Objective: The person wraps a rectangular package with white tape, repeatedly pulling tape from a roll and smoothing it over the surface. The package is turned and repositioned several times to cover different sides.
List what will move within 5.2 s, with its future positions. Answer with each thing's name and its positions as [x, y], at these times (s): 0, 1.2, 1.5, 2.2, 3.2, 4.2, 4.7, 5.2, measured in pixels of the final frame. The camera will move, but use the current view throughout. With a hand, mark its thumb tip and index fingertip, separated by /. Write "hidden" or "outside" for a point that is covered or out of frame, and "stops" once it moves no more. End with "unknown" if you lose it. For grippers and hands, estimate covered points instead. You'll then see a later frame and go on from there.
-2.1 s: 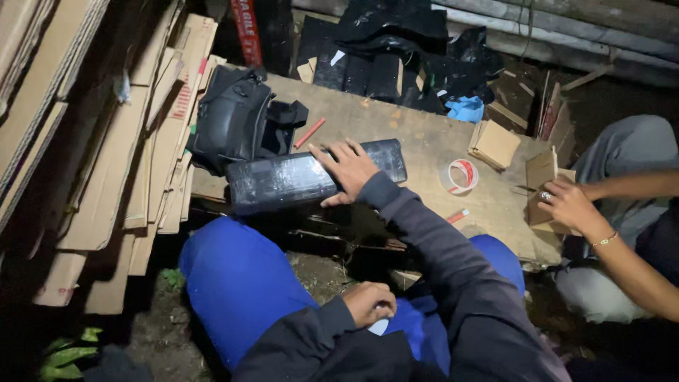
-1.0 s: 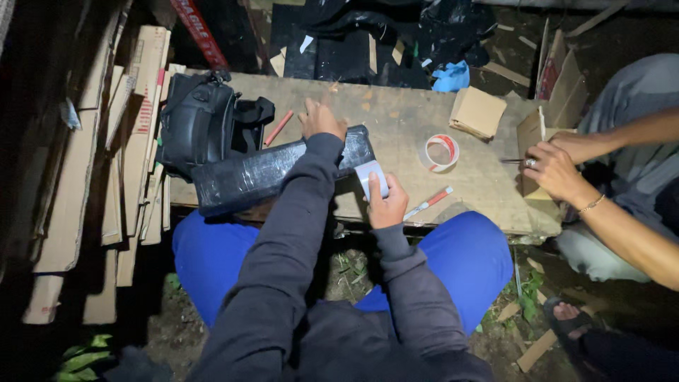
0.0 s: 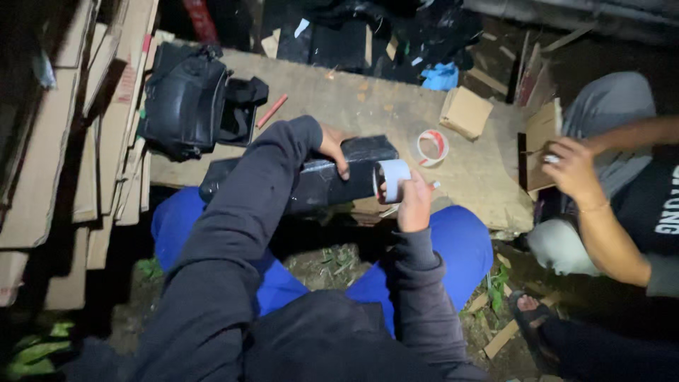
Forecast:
black plastic-wrapped rectangular package: [308, 176] [309, 155] [318, 147] [301, 151] [314, 158] stops
white tape roll: [392, 181] [404, 133] [393, 193] [382, 187] [388, 190] [395, 215] [397, 220] [394, 223]
red and white utility knife: [429, 187] [429, 187] [429, 187] [429, 187] [429, 187] [429, 187] [428, 191] [461, 190]
left hand: [344, 173]/[358, 143] [371, 178]/[373, 125] [368, 174]/[375, 114] [401, 177]/[387, 118] [360, 157]/[359, 117] [403, 185]/[374, 147] [401, 219]/[403, 201] [401, 222]/[404, 201]
right hand: [405, 176]/[392, 172] [410, 141]/[411, 145] [405, 183]/[399, 188] [393, 185]/[387, 184] [403, 181]/[392, 188] [400, 220]/[396, 210] [443, 205]/[433, 189] [457, 190]/[457, 175]

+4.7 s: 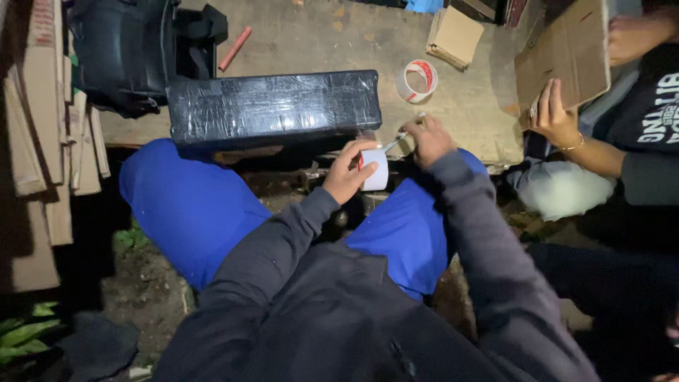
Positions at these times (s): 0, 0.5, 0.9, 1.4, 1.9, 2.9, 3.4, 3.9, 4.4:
black plastic-wrapped rectangular package: [276, 108] [276, 108] [276, 108] [276, 108] [278, 109] [268, 105] [279, 102] [272, 98] [294, 126]
white tape roll: [371, 170] [369, 173] [372, 170] [370, 191] [318, 227] [272, 39] [275, 46] stops
red and white utility knife: [401, 137] [436, 126] [381, 123] [402, 120] [402, 117] [402, 113] [425, 99] stops
left hand: [375, 168]/[376, 149] [376, 171]/[377, 149] [374, 161]/[377, 149] [376, 182]/[376, 167] [322, 231]/[338, 212] [279, 40]/outside [265, 35]/[253, 5] [137, 82]/[162, 91] [160, 141]/[207, 129]
right hand: [417, 151]/[406, 134] [431, 131]/[430, 114] [400, 140]/[394, 128] [390, 136]/[399, 124] [362, 139]/[379, 109] [406, 121]/[409, 115] [350, 132]/[358, 69] [360, 73]/[362, 71] [407, 50]/[393, 49]

